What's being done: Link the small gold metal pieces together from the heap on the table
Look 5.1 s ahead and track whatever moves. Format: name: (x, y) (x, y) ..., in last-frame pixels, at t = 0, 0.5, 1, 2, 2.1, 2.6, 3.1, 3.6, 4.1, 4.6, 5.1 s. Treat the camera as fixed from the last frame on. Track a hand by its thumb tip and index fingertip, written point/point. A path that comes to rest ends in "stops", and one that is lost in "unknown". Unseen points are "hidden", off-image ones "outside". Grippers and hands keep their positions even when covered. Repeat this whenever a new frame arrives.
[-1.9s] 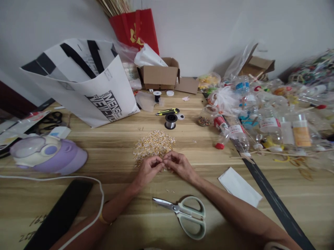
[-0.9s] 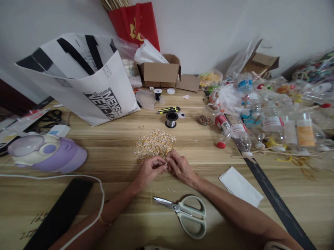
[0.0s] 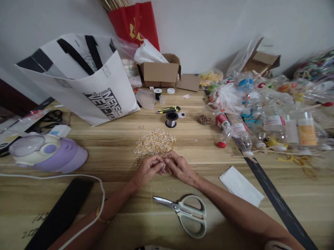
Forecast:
small gold linked chain piece: (164, 167) (163, 165) (164, 167) (165, 165) (164, 165) (161, 168) (157, 167) (154, 170) (155, 169) (159, 168) (160, 170)
left hand: (166, 164)/(164, 166) (165, 161)/(162, 163) (164, 163)/(163, 167) (163, 168)/(162, 172) (162, 169)/(161, 173) (152, 176)/(153, 178) (147, 174)/(147, 177) (144, 177)/(143, 179) (144, 162)/(145, 164) (153, 172)/(153, 176) (172, 192)/(169, 194)
right hand: (166, 161)/(164, 162) (163, 165)/(164, 164) (162, 165)/(163, 166) (167, 160)/(169, 163) (167, 159)/(169, 162) (168, 159)/(170, 162) (167, 159)/(169, 162) (163, 166)/(166, 169) (163, 166)/(165, 170) stops

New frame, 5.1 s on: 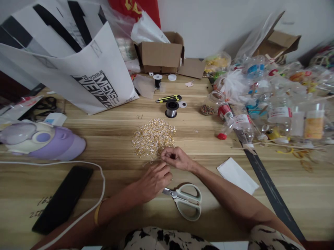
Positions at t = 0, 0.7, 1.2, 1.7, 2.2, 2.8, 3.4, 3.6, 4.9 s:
tiny gold metal pin: hidden hidden (161, 160) (158, 153) stops
left hand: (170, 181)/(167, 183) (172, 182)/(171, 186) (164, 161)/(161, 163) (160, 153)/(158, 155) (161, 156)/(160, 157) (160, 157)/(161, 158) (160, 157)/(160, 159) (160, 156)/(160, 159) (159, 154)/(160, 158)

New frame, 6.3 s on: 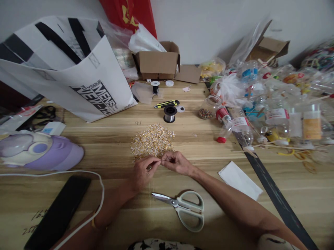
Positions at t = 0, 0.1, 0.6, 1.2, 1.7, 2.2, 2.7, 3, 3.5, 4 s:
left hand: (160, 162)/(161, 164) (160, 162)/(161, 165) (160, 162)/(161, 166) (160, 160)/(160, 166) (163, 163)/(164, 166) (164, 160)/(161, 159) (166, 165)/(164, 165) (166, 165)/(164, 164) (164, 164)/(162, 165) (163, 164)/(160, 165)
right hand: (161, 163)/(164, 166) (161, 164)/(164, 166) (160, 164)/(164, 167) (162, 161)/(162, 163) (162, 165)/(164, 166) (163, 163)/(164, 164) (164, 163)/(163, 164) (163, 163)/(164, 163) (164, 162)/(164, 161) (165, 157)/(163, 156)

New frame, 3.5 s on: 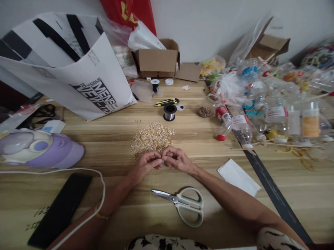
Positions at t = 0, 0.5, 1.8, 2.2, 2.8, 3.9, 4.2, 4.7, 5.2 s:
left hand: (164, 161)/(162, 163) (163, 161)/(160, 163) (164, 166)/(161, 169) (164, 167)/(162, 169) (166, 169)/(162, 171) (165, 162)/(162, 166) (165, 164)/(161, 168) (165, 165)/(162, 170) (167, 168)/(163, 169)

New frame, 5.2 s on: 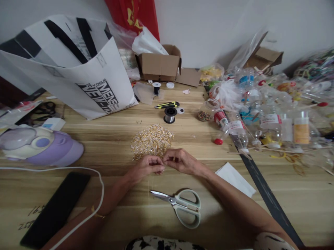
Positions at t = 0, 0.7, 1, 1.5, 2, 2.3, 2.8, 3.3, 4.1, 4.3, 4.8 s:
left hand: (167, 169)/(163, 169) (168, 166)/(162, 172) (167, 168)/(163, 173) (165, 168)/(162, 173) (165, 169)/(162, 172) (164, 168)/(162, 172) (163, 166)/(162, 170) (167, 164)/(163, 169) (164, 161)/(162, 166) stops

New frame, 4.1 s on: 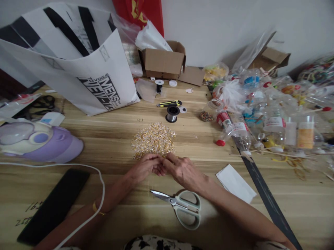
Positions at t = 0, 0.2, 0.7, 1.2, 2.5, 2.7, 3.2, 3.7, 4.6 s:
small gold linked chain piece: (161, 165) (161, 164) (161, 164) (161, 164) (164, 162) (164, 162) (164, 162) (164, 161) (167, 158)
left hand: (166, 161)/(164, 166) (166, 160)/(164, 166) (166, 161)/(164, 165) (167, 161)/(164, 164) (165, 160)/(165, 162) (164, 160)/(164, 161) (163, 159)/(163, 162) (164, 159)/(164, 161) (169, 155)/(166, 158)
right hand: (171, 167)/(165, 167) (171, 166)/(164, 166) (170, 166)/(164, 164) (169, 166)/(165, 165) (166, 160)/(165, 159) (166, 160)/(165, 161) (165, 161)/(166, 163) (166, 159)/(166, 161) (169, 154)/(168, 156)

